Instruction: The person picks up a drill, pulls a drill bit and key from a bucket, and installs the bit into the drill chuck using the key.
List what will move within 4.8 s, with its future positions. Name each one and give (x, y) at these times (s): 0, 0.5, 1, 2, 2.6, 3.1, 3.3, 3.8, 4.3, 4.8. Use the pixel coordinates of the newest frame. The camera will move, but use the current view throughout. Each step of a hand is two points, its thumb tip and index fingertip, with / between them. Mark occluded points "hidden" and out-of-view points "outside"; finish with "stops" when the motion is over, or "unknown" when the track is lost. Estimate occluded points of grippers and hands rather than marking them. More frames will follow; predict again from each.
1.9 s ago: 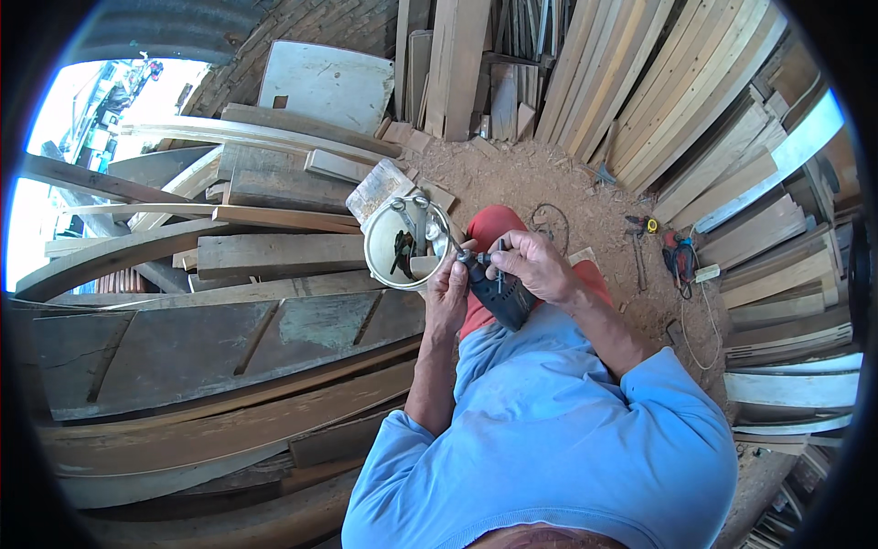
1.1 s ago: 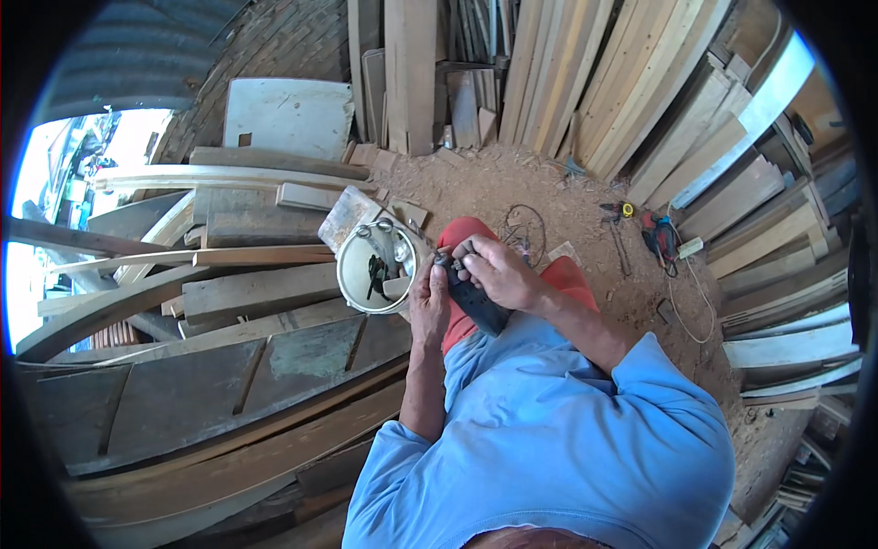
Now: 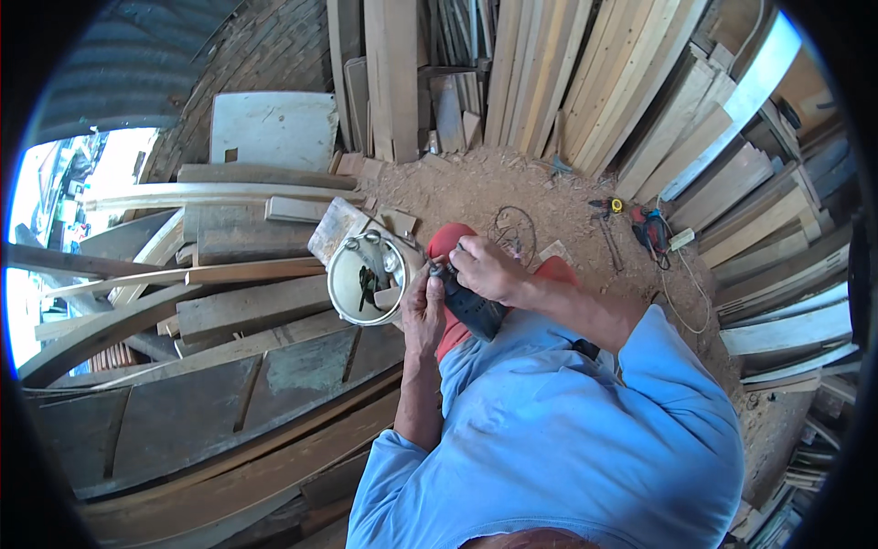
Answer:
teal and black electric drill: (469, 303) (472, 305) (473, 301) (480, 302) (477, 304) (481, 307) stops
chuck key with blue cord: (451, 265) hidden hidden (474, 253) (472, 248) (479, 250) (495, 248) (498, 264) (485, 257) (491, 255)
dark metal drill bit: (425, 257) (420, 235) (412, 249) (439, 235) (435, 237) (445, 238) (461, 240) (473, 243) (452, 241) (450, 241)
left hand: (436, 277)/(440, 262) (444, 256)/(439, 260) (430, 261)/(432, 258) (467, 255)/(465, 257) (465, 257)/(466, 259) (473, 258)/(473, 258) (486, 262)/(480, 265) (493, 267)/(485, 268) (478, 266)/(474, 263) (476, 262)/(472, 265)
right hand: (450, 252)/(456, 261) (447, 244)/(454, 256) (431, 258)/(427, 252) (473, 240)/(480, 254) (478, 262)/(479, 255) (489, 220)/(483, 251) (496, 224)/(496, 251) (500, 255)/(496, 253) (484, 265)/(482, 253) (498, 233)/(499, 255)

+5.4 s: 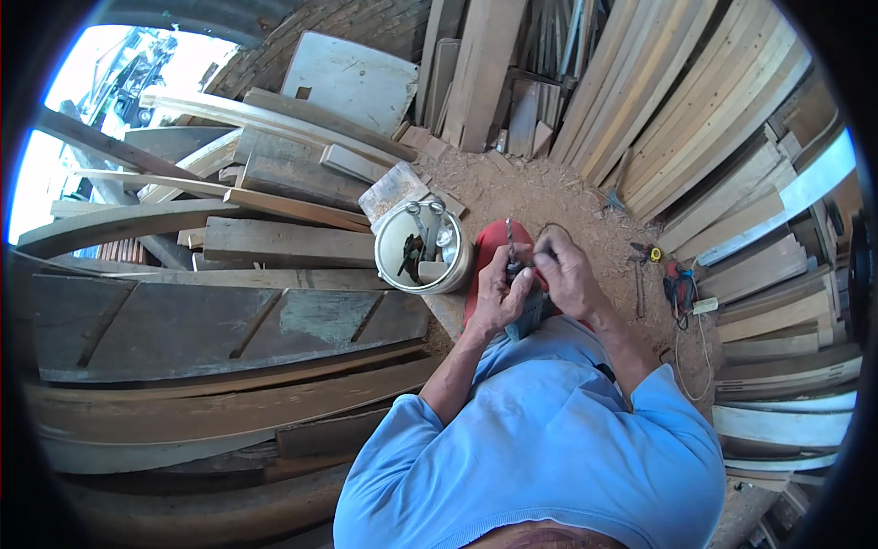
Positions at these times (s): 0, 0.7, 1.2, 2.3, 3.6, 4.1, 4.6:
teal and black electric drill: (524, 307) (528, 299) (521, 298) (502, 284) stops
dark metal drill bit: (510, 237) (533, 224) (421, 221) (424, 222) hidden (416, 230) (417, 230)
left hand: (529, 266)/(527, 251) (523, 268)/(527, 256) (520, 286)/(530, 292) (494, 270)/(508, 276) stops
right hand: (541, 253)/(541, 255) (532, 200)/(533, 212) (416, 224)/(415, 219) (424, 225)/(418, 220) (424, 254)/(422, 253) (413, 235)/(404, 232) (441, 264)/(430, 266)

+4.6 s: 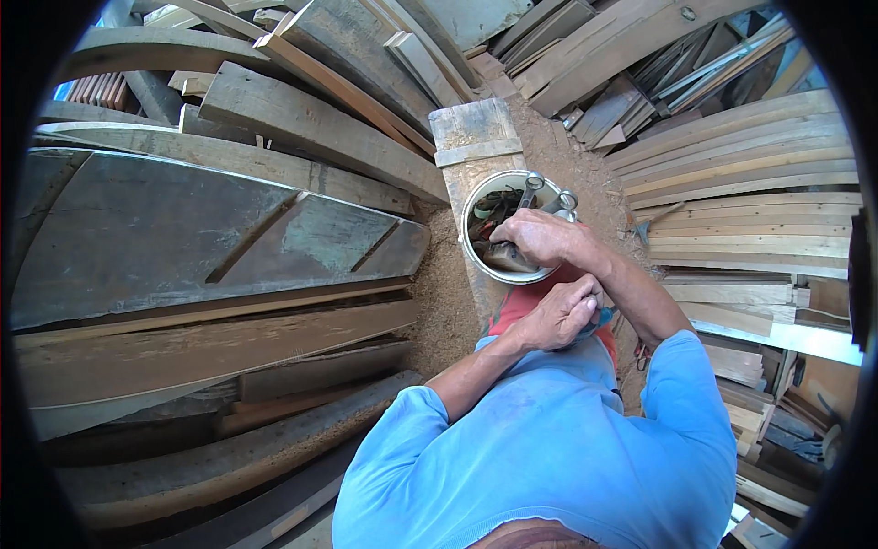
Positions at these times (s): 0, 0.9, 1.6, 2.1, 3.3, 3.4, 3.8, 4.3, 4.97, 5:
teal and black electric drill: (591, 314) (586, 320) (582, 330) (587, 339) (587, 344) (587, 343) (587, 341) stops
chuck key with blue cord: hidden hidden hidden hidden hidden hidden hidden (553, 258) (570, 307) (573, 306)
dark metal drill bit: (522, 205) (536, 213) (596, 297) (607, 320) (605, 326) (605, 326) (608, 324) (612, 320) stops
left hand: (593, 303)/(594, 307) (586, 306)/(589, 302) (570, 300)/(584, 277) (484, 206)/(482, 203) (477, 206)/(473, 204) (476, 206)/(473, 202) (482, 198)/(473, 195) (553, 287)/(547, 264) (531, 264)/(530, 253) (516, 239)/(515, 233)
right hand: (518, 248)/(501, 242) (535, 184)/(528, 186) (569, 320)/(561, 279) (579, 332)/(586, 310) (578, 335)/(587, 310) (578, 336)/(587, 309) (580, 334)/(585, 308) (585, 323)/(592, 307) (587, 316)/(593, 298) (588, 316)/(594, 299)

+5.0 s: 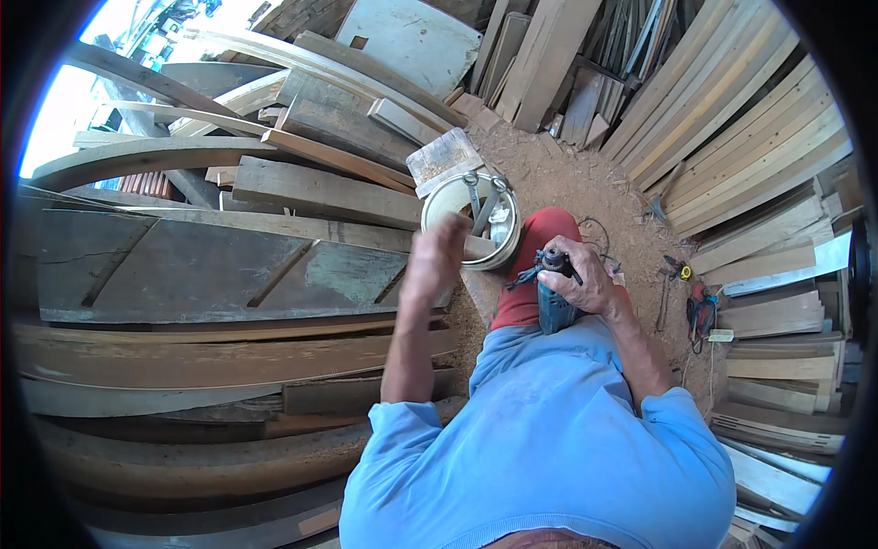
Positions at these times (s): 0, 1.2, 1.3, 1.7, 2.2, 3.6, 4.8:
left hand: (468, 232)/(468, 229) (457, 217)/(455, 217) (458, 214)/(456, 214) (452, 213)/(453, 204) (451, 231)/(454, 227) (457, 228)/(456, 225) (451, 210)/(449, 211)

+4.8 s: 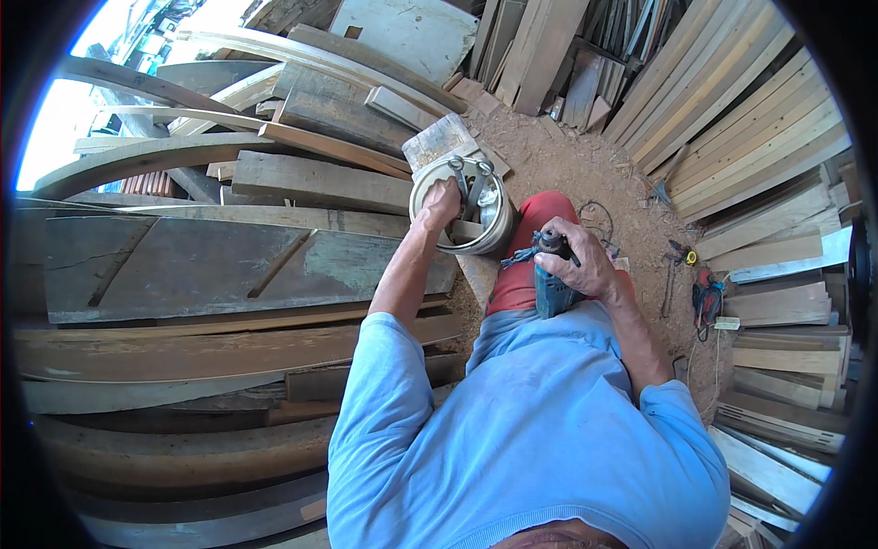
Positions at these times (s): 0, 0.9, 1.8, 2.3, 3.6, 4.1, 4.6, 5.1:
chuck key with blue cord: (524, 254) (522, 250) (526, 255) (524, 254) (569, 243) (608, 203) hidden hidden
dark metal drill bit: (575, 259) (575, 252) (578, 256) (579, 256) (606, 230) (606, 183) (522, 189) (446, 198)
left hand: (452, 195)/(450, 196) (429, 220)/(420, 207) (464, 217)/(463, 212) (445, 226)/(453, 221) (556, 255)/(554, 237) (551, 275)/(548, 261) (542, 282)/(538, 273) (540, 279)/(535, 267)
right hand: (540, 260)/(550, 245) (539, 253)/(550, 242) (543, 258)/(553, 244) (545, 257)/(553, 241) (586, 213)/(577, 222) (605, 175)/(595, 170) (448, 209)/(443, 208) (445, 207)/(439, 202)

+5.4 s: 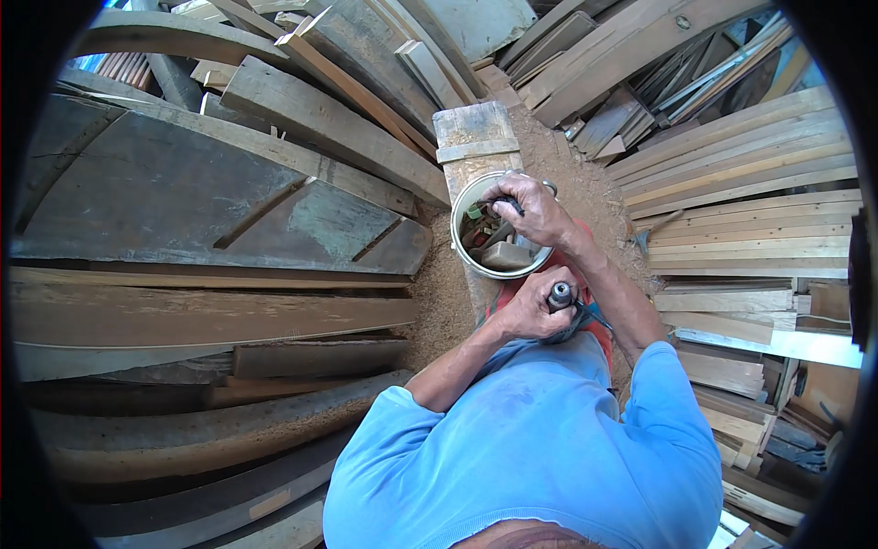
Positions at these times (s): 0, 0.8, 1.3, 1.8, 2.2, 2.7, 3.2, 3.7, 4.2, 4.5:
chuck key with blue cord: hidden hidden (625, 279) (660, 351) hidden hidden hidden hidden hidden hidden
dark metal drill bit: (502, 202) (585, 212) (638, 222) (599, 286) (634, 240) hidden hidden hidden hidden hidden
left hand: (571, 310)/(572, 298) (570, 309)/(571, 295) (565, 304)/(566, 289) (572, 298)/(575, 280) (571, 305)/(571, 290) (580, 314)/(582, 297) (578, 309)/(580, 293) (573, 313)/(584, 276) (561, 310)/(568, 251) (555, 342)/(564, 316)
right hand: (499, 206)/(489, 199) (492, 206)/(483, 189) (617, 227)/(607, 233) (612, 311)/(600, 289) (652, 266)/(640, 248) (510, 223)/(510, 223) (495, 198)/(488, 191) (600, 232)/(594, 218) (555, 331)/(563, 291) (552, 350)/(556, 309)

